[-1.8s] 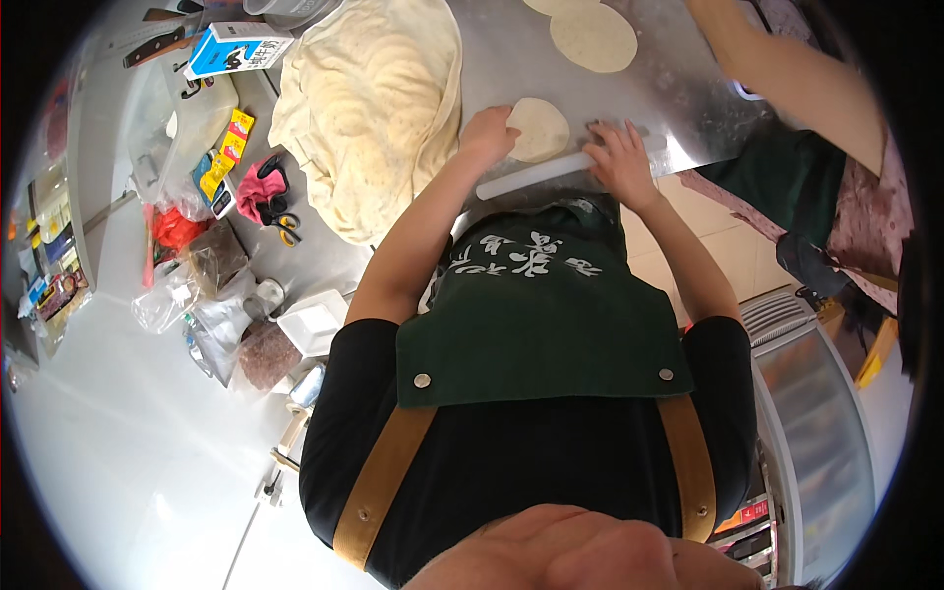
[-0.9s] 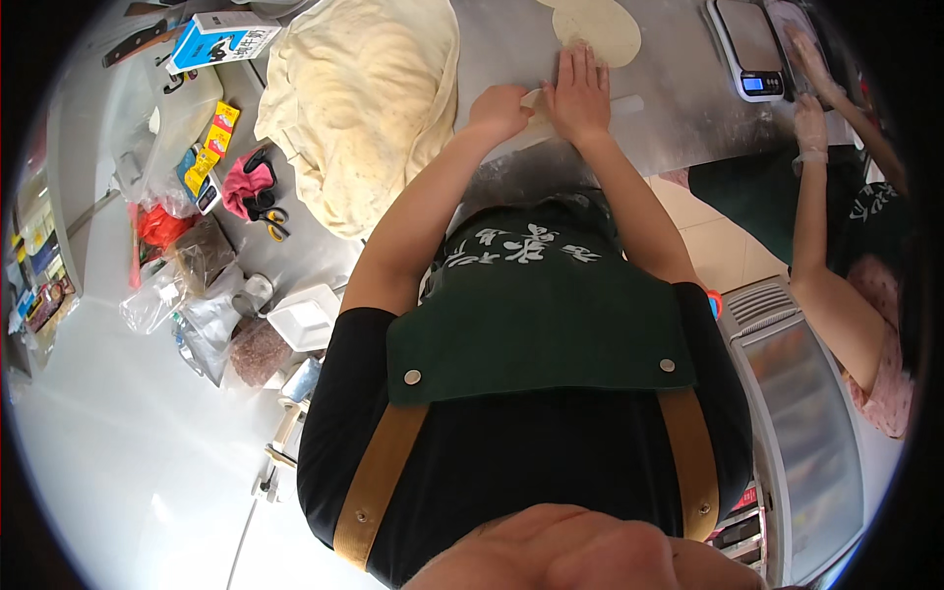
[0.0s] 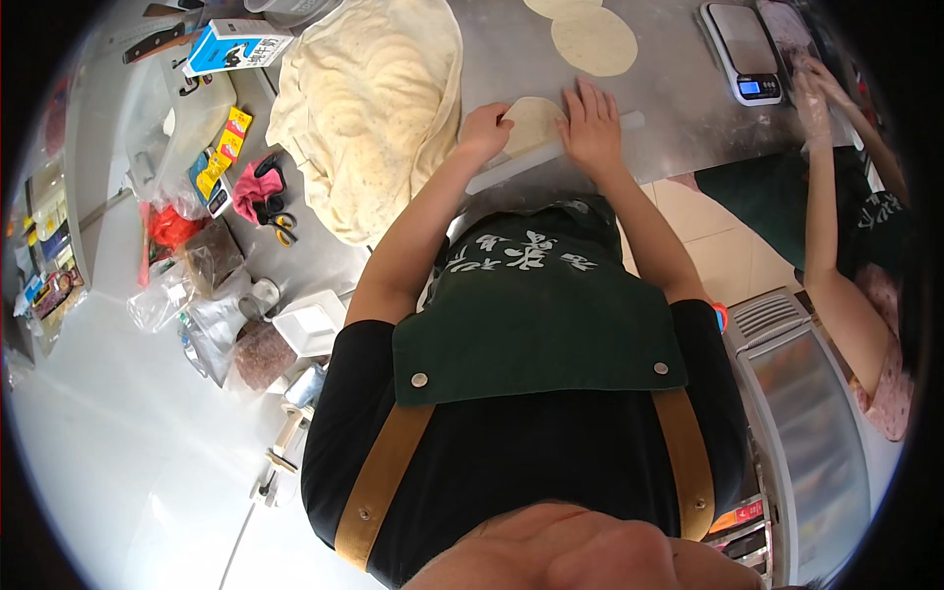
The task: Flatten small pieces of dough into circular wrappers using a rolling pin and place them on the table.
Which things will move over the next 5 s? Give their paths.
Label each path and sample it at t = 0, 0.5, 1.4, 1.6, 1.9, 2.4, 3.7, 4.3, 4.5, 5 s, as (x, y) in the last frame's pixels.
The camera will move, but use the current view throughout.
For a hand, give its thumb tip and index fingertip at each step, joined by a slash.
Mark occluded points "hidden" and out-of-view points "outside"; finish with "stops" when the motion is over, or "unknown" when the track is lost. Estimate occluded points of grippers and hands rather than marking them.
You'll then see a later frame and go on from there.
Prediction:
white rolling pin: (555, 150) (552, 147) (554, 148) (555, 158) (551, 144) (568, 170) (576, 183) (565, 163) (555, 149) (566, 166)
round dough wrapper: (531, 128) (534, 127) (535, 126) (536, 128) (537, 130) (541, 137) (552, 140) (539, 136) stops
left hand: (511, 123)/(510, 112) (529, 116)/(524, 102) (517, 124)/(512, 109) (519, 121)/(516, 108) (531, 118)/(528, 102) (520, 143)/(516, 128) (532, 130)/(535, 117) (516, 128)/(518, 118) (523, 122)/(527, 111) (541, 128)/(536, 117)
right hand: (560, 124)/(565, 97) (558, 116)/(573, 83) (568, 131)/(569, 108) (572, 132)/(580, 107) (562, 110)/(574, 76) (602, 172)/(600, 152) (605, 190)/(599, 167) (581, 132)/(588, 105) (566, 102)/(575, 71) (584, 148)/(593, 111)

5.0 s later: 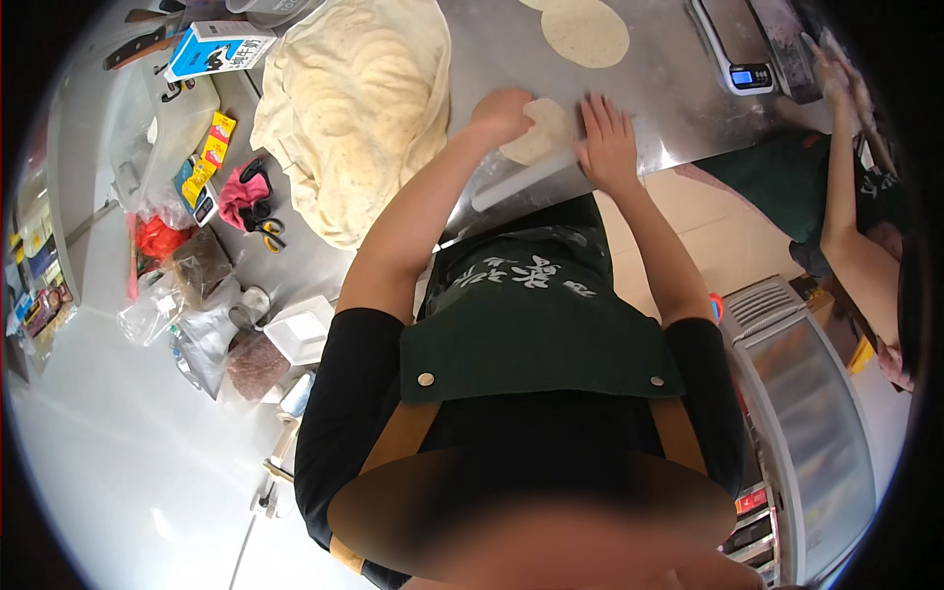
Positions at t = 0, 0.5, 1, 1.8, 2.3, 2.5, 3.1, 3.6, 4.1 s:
white rolling pin: (559, 161) (573, 160) (564, 157) (580, 180) (557, 145) (561, 157) (557, 143) (578, 164) (556, 153)
round dough wrapper: (534, 130) (534, 134) (534, 134) (551, 144) (527, 125) stops
left hand: (532, 123)/(527, 112) (509, 125)/(510, 112) (515, 122)/(517, 109) (544, 137)/(547, 122) (500, 119)/(504, 105) (510, 116)/(509, 104) (522, 117)/(515, 103) (500, 131)/(500, 113) (511, 111)/(509, 101)
right hand: (576, 142)/(586, 104) (601, 158)/(595, 141) (574, 130)/(577, 98) (601, 182)/(595, 158) (564, 133)/(565, 102) (573, 133)/(576, 105) (559, 120)/(570, 79) (599, 165)/(596, 147) (564, 123)/(569, 92)

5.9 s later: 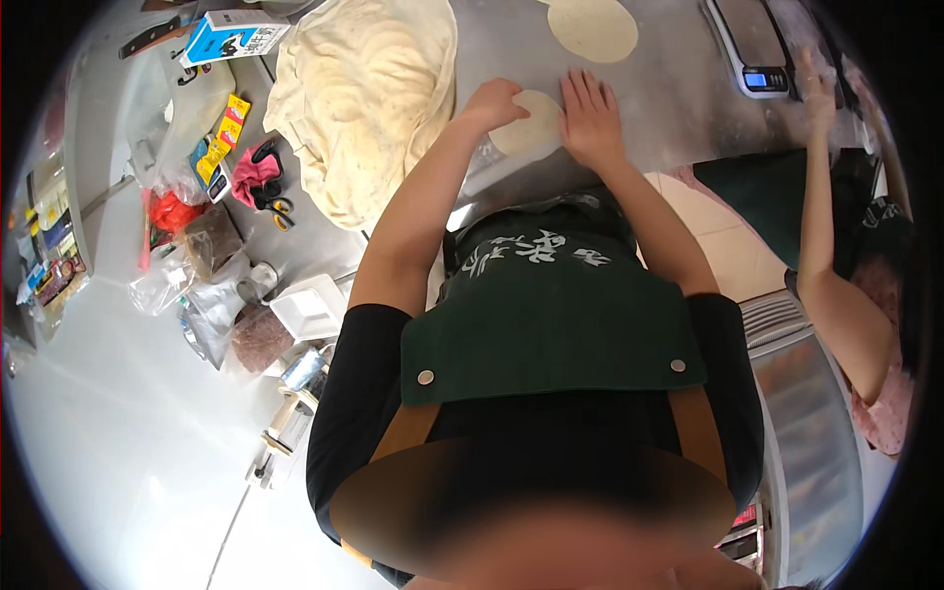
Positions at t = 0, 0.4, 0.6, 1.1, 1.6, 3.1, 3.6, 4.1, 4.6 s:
white rolling pin: (549, 147) (572, 177) (573, 164) (559, 151) (544, 129) (545, 135) (573, 172) (559, 157) (572, 164)
round dough wrapper: (527, 124) (544, 128) (535, 120) (534, 119) (530, 117) (536, 120) (545, 124) (535, 126) (547, 131)
left hand: (523, 113)/(519, 98) (537, 126)/(535, 109) (513, 112)/(514, 101) (512, 108)/(515, 98) (532, 110)/(526, 95) (529, 109)/(527, 93) (524, 120)/(522, 102) (528, 112)/(528, 99) (534, 125)/(533, 110)
right hand: (559, 106)/(564, 73) (602, 174)/(599, 152) (604, 165)/(600, 146) (573, 112)/(577, 86) (550, 88)/(559, 53) (558, 85)/(565, 50) (611, 172)/(607, 151) (575, 119)/(582, 92) (594, 157)/(597, 123)

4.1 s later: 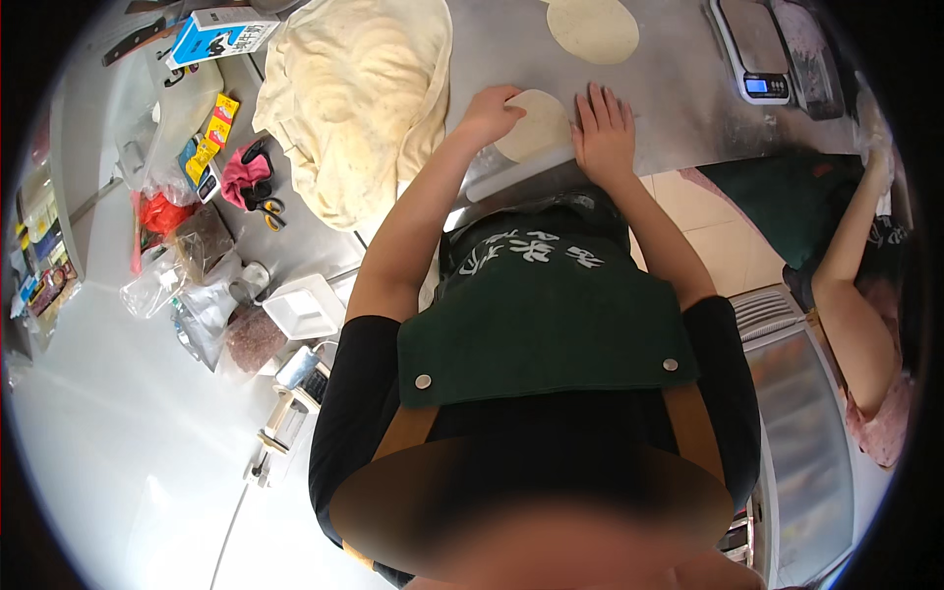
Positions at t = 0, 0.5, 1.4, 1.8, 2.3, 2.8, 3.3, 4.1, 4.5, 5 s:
white rolling pin: (553, 158) (566, 164) (546, 142) (566, 166) (554, 145) (543, 127) (565, 172) (545, 130) (572, 178) (546, 143)
round dough wrapper: (529, 125) (542, 131) (532, 122) (545, 133) (537, 119) (537, 120) (545, 122) (538, 120) (553, 128) (531, 118)
left hand: (523, 112)/(523, 98) (528, 124)/(528, 109) (525, 106)/(527, 95) (538, 128)/(532, 115) (516, 109)/(517, 100) (530, 104)/(528, 94) (518, 114)/(519, 104) (534, 109)/(528, 95) (537, 118)/(540, 102) (517, 105)/(515, 94)
right hand: (570, 120)/(579, 93) (589, 157)/(593, 124) (571, 107)/(580, 75) (591, 166)/(593, 137) (581, 141)/(579, 117) (562, 81)/(575, 47) (605, 172)/(603, 152) (564, 95)/(572, 60) (612, 180)/(608, 158) (568, 118)/(573, 91)

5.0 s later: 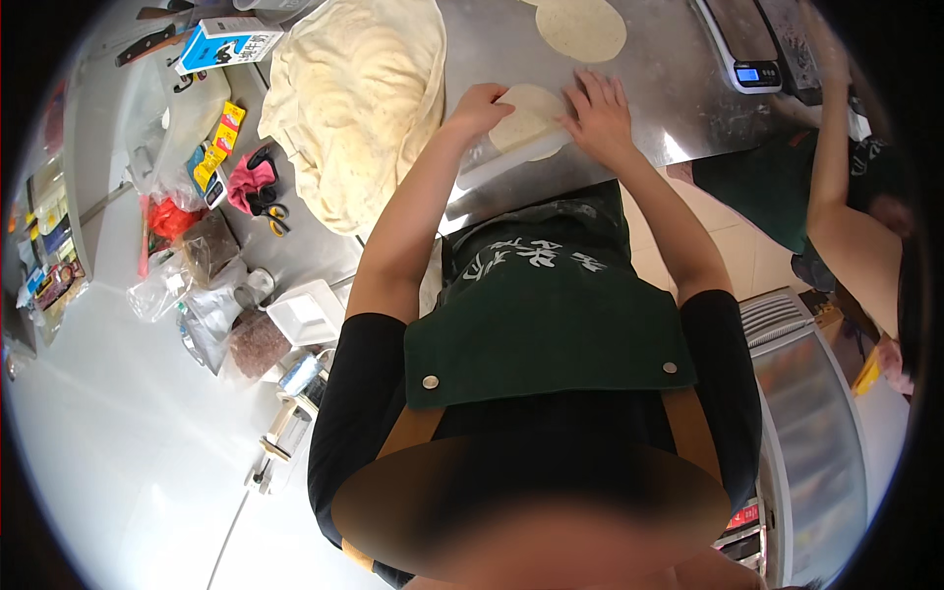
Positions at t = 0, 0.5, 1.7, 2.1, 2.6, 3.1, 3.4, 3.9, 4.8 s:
white rolling pin: (543, 145) (542, 146) (538, 133) (567, 177) (541, 135) (539, 145) (537, 137) (559, 166) (542, 151)
left hand: (513, 109)/(511, 99) (523, 118)/(520, 107) (529, 99)/(525, 94) (528, 110)/(525, 99) (506, 104)/(505, 99) (517, 99)/(513, 89) (520, 104)/(517, 89) (495, 124)/(492, 110) (516, 112)/(514, 101)
right hand: (563, 119)/(567, 92) (562, 110)/(570, 77) (553, 90)/(566, 54) (608, 177)/(603, 155) (556, 108)/(557, 81) (560, 105)/(563, 73) (549, 90)/(553, 53) (603, 163)/(599, 142) (558, 124)/(567, 86)

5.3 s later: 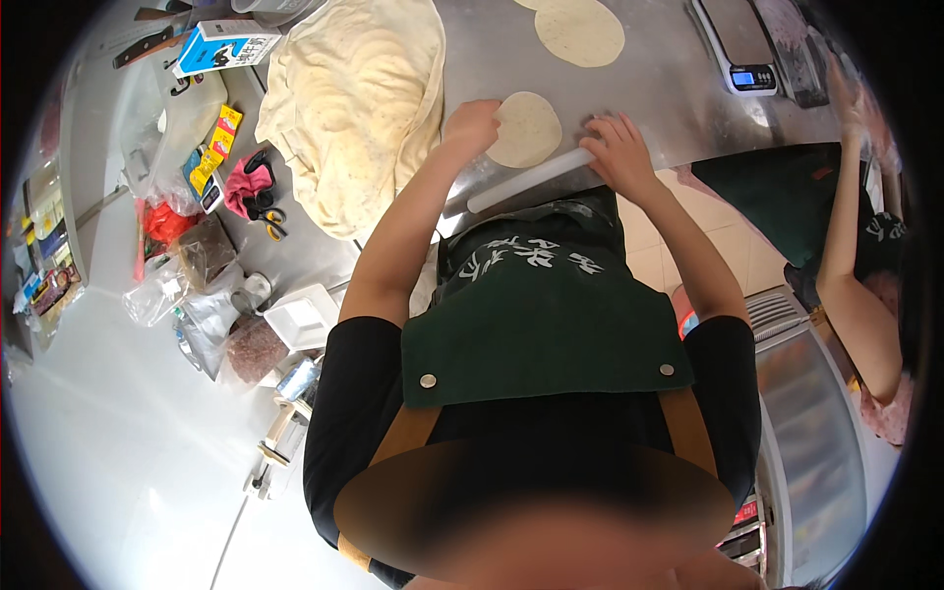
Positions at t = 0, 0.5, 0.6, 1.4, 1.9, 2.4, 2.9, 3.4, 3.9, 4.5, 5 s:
white rolling pin: (555, 168) (544, 156) (532, 146) (548, 158) (538, 146) (562, 180) (535, 142) (528, 138) (557, 176) (537, 154) (556, 180)
left hand: (497, 123)/(498, 112) (499, 114)/(504, 106) (505, 110)/(508, 103) (498, 125)/(497, 118) (524, 108)/(521, 107) (529, 129)/(525, 116) (499, 115)/(497, 107) (511, 105)/(512, 95) (502, 126)/(501, 114) (513, 110)/(510, 100) (529, 135)/(525, 119)
right hand: (594, 162)/(587, 141) (568, 124)/(569, 96) (551, 97)/(552, 67) (589, 151)/(582, 131) (563, 105)/(564, 74) (599, 180)/(594, 157) (554, 126)/(554, 98) (541, 92)/(544, 57) (603, 177)/(601, 156) (559, 111)/(564, 81) (590, 178)/(584, 155)

